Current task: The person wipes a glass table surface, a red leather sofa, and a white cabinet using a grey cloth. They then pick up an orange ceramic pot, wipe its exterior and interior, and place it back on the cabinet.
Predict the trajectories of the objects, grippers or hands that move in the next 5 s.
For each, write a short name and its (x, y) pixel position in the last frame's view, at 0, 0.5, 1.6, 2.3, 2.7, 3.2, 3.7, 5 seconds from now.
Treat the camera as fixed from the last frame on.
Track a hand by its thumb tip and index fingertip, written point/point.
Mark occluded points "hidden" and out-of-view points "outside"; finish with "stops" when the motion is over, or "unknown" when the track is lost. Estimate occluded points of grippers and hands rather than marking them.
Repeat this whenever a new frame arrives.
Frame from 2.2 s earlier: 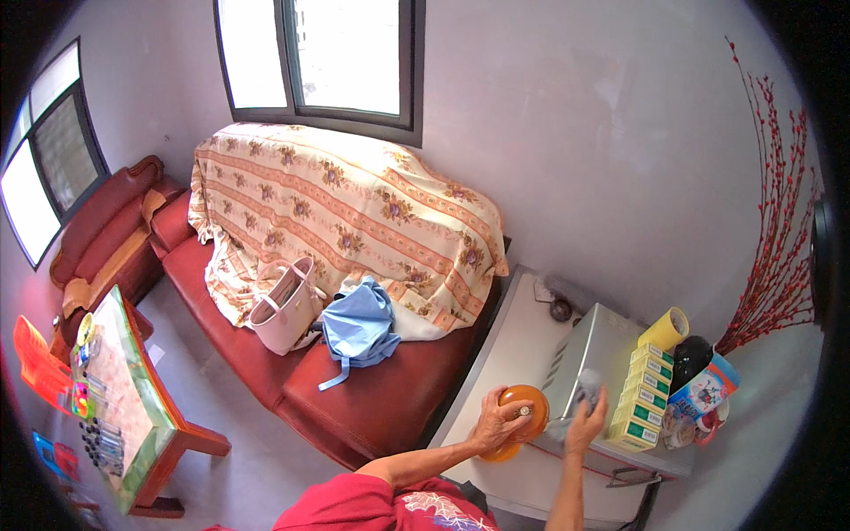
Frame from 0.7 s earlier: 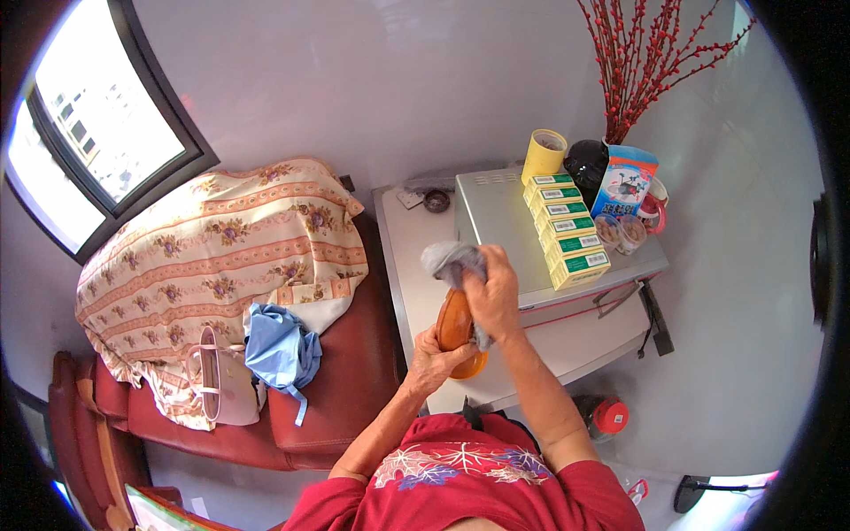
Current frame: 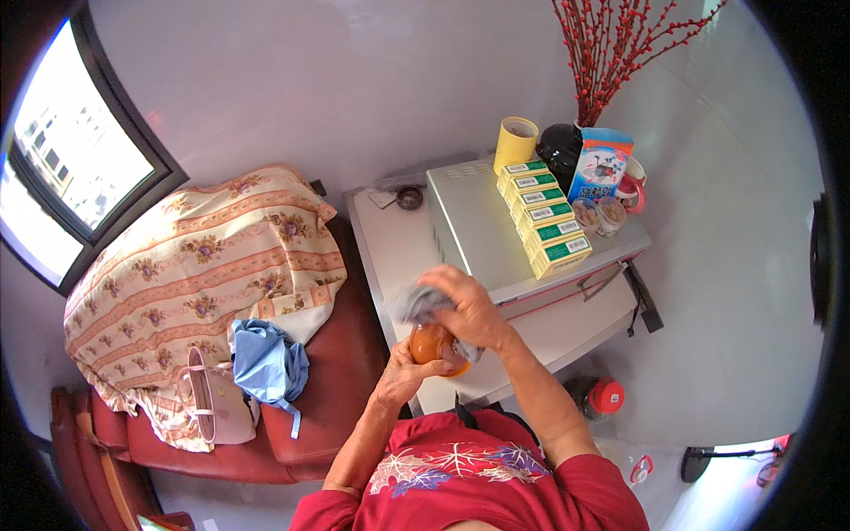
grey cloth: (420, 305) (475, 319) (587, 414) (579, 424) (576, 430) (572, 450) (565, 422) (511, 446)
orange lid with gold knob: (433, 344) (442, 330) (561, 407) (585, 419) (541, 443) (539, 462) (534, 427) (512, 423)
left hand: (449, 367)/(446, 334) (429, 330)/(445, 315) (554, 405)/(558, 394) (564, 417)/(571, 423) (541, 433)/(542, 442) (538, 451)/(529, 464) (535, 423)/(539, 420) (511, 410)/(518, 417)
right hand: (435, 311)/(421, 286) (477, 345)/(485, 321) (584, 428)/(590, 426) (557, 443)/(573, 433) (568, 439)/(579, 432) (574, 458)/(576, 450) (566, 427)/(568, 422) (488, 449)/(505, 450)

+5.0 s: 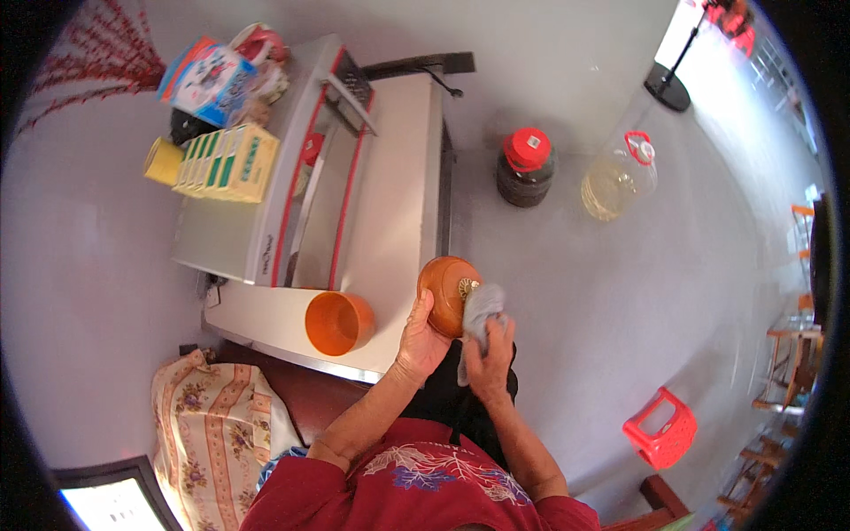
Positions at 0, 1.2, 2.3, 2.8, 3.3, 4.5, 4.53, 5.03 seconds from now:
grey cloth: (482, 309) (318, 273) (279, 341) (354, 297) (302, 324) (396, 336) (403, 334) (397, 371)
orange lid with gold knob: (450, 295) (318, 325) (338, 377) (323, 334) (361, 318) (351, 368) (346, 363) (342, 335)
left hand: (427, 291)/(450, 281) (308, 330)/(325, 310) (306, 362)/(324, 331) (286, 339)/(313, 311) (317, 343)/(335, 322) (327, 372)/(347, 343) (321, 367)/(339, 338) (302, 341)/(326, 315)
right hand: (470, 338)/(482, 320) (326, 297)/(330, 276) (326, 388)/(296, 365) (357, 362)/(362, 337) (320, 365)/(309, 343) (389, 310)/(405, 295) (400, 308)/(420, 292) (387, 362)/(409, 332)

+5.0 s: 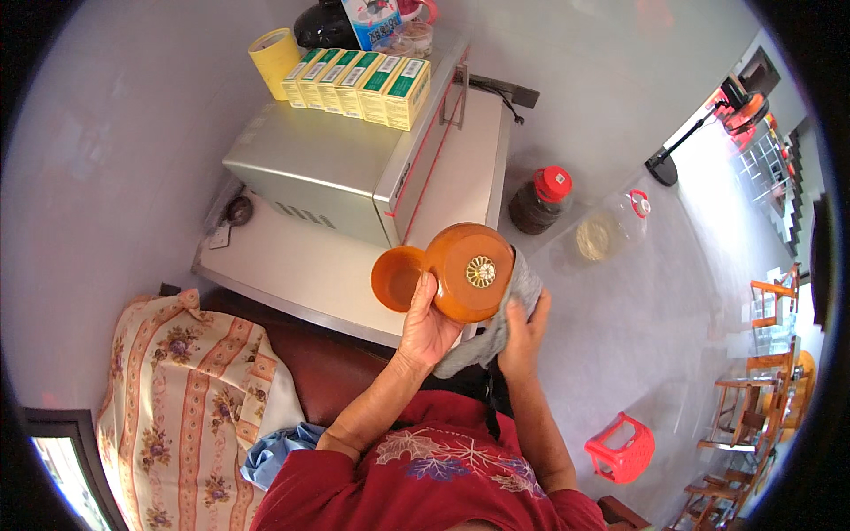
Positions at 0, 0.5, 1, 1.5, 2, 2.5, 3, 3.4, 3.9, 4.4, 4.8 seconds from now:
grey cloth: (509, 313) (510, 303) (439, 310) (442, 321) (454, 296) (457, 280) (489, 318) (489, 288) (455, 315) (468, 317) (454, 309)
orange lid with gold knob: (469, 272) (476, 285) (473, 279) (447, 290) (442, 287) (441, 335) (459, 309) (454, 303) (453, 295) (472, 282) (487, 285)
left hand: (426, 273)/(446, 255) (455, 284)/(443, 253) (428, 283)/(463, 274) (421, 279)/(458, 267) (415, 275)/(450, 264) (447, 290)/(474, 272) (450, 286)/(473, 272) (439, 277)/(470, 265) (432, 280)/(462, 270) (444, 276)/(475, 267) (449, 292)/(485, 285)
right hand: (508, 301)/(522, 280) (507, 301)/(520, 280) (447, 324)/(447, 297) (453, 341)/(446, 322) (453, 329)/(453, 305) (474, 317)/(468, 286) (489, 299)/(514, 275) (488, 317)/(507, 282) (470, 333)/(461, 305) (478, 359)/(477, 328) (459, 346)/(468, 294)

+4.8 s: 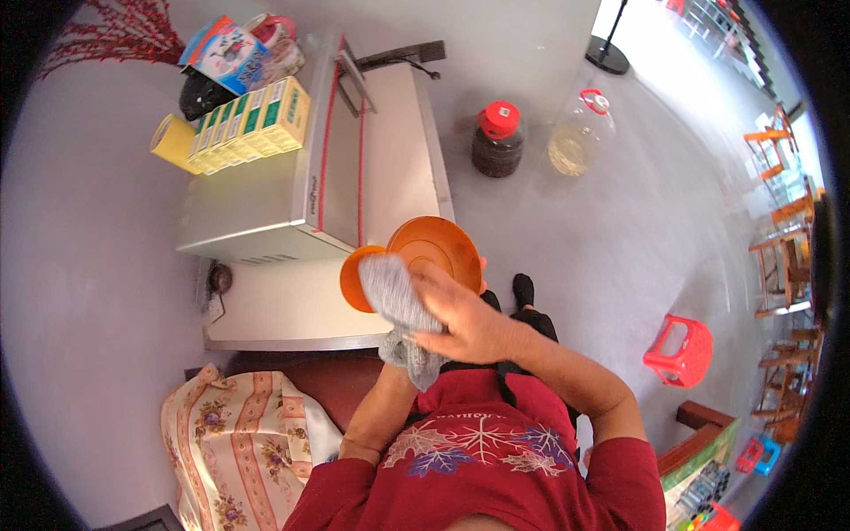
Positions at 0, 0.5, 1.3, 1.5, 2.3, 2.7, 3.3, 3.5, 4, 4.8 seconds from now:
grey cloth: (396, 300) (447, 341) (515, 255) (471, 271) (491, 247) (459, 305) (469, 300) (473, 300) (479, 302) (439, 291)
orange lid with gold knob: (437, 258) (444, 279) (435, 293) (421, 286) (440, 255) (428, 250) (240, 202) (245, 200) stops
orange round pot: (356, 279) (356, 279) (356, 279) (356, 279) (356, 279) (356, 279) (356, 279) (356, 279) (356, 279) (404, 273)
left hand: (398, 282)/(437, 258) (415, 272)/(445, 259) (390, 270)/(399, 296) (376, 262)/(401, 283) (426, 266)/(434, 250) (411, 274)/(412, 253) (228, 210)/(233, 206) (228, 204)/(229, 210) (232, 230)/(220, 240) (424, 295)/(425, 280)
right hand: (419, 334)/(401, 281) (468, 349)/(457, 325) (509, 281)/(504, 247) (475, 286)/(472, 254) (493, 245)/(500, 221) (463, 310)/(466, 285) (480, 316)/(480, 287) (484, 316)/(483, 287) (490, 316)/(489, 289) (436, 311)/(447, 269)

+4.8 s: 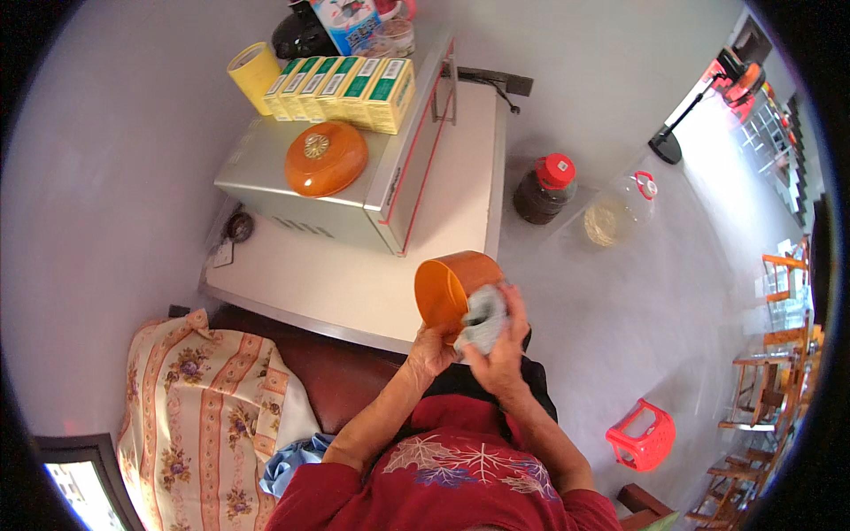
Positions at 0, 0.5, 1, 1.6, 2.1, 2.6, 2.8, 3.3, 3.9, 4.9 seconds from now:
grey cloth: (482, 319) (486, 263) (521, 322) (457, 320) (558, 309) (529, 285) (557, 286) (591, 283) (493, 261) (498, 289)
orange round pot: (454, 291) (498, 345) (495, 353) (499, 390) (487, 313) (516, 307) (534, 303) (508, 312) (518, 331) (524, 245)
left hand: (453, 315)/(457, 301) (477, 339)/(480, 316) (470, 336)/(486, 310) (474, 339)/(480, 316) (470, 320)/(471, 302) (489, 327)/(470, 290) (483, 319)/(463, 283) (483, 320)/(483, 283) (517, 353)/(493, 286) (455, 270)/(493, 256)
right hand: (471, 336)/(497, 301) (482, 289)/(493, 267) (505, 349)/(518, 311) (479, 345)/(484, 314) (542, 329)/(547, 304) (543, 315)/(553, 275) (563, 305)/(577, 268) (576, 300)/(587, 272) (504, 290)/(513, 248) (500, 331)/(509, 311)

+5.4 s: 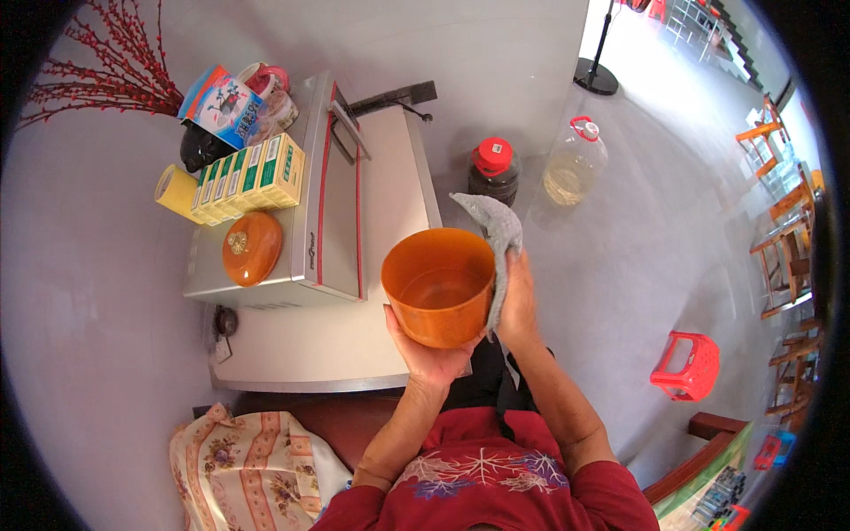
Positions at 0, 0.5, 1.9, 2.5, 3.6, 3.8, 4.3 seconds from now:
grey cloth: (498, 236) (474, 288) (525, 324) (470, 323) (455, 346) (475, 284) (450, 372)
orange round pot: (440, 285) (435, 284) (455, 334) (441, 326) (442, 339) (444, 359) (441, 336)
left hand: (385, 306)/(438, 273) (387, 306)/(427, 275) (405, 321)/(442, 308) (404, 330)/(430, 304) (381, 340)/(424, 316) (382, 331)/(431, 318) (388, 331)/(419, 312)
right hand: (506, 259)/(500, 241) (481, 315)/(483, 288) (460, 347)/(459, 334) (458, 338)/(453, 307) (484, 356)/(481, 341) (460, 332)/(455, 313) (471, 377)/(464, 371)

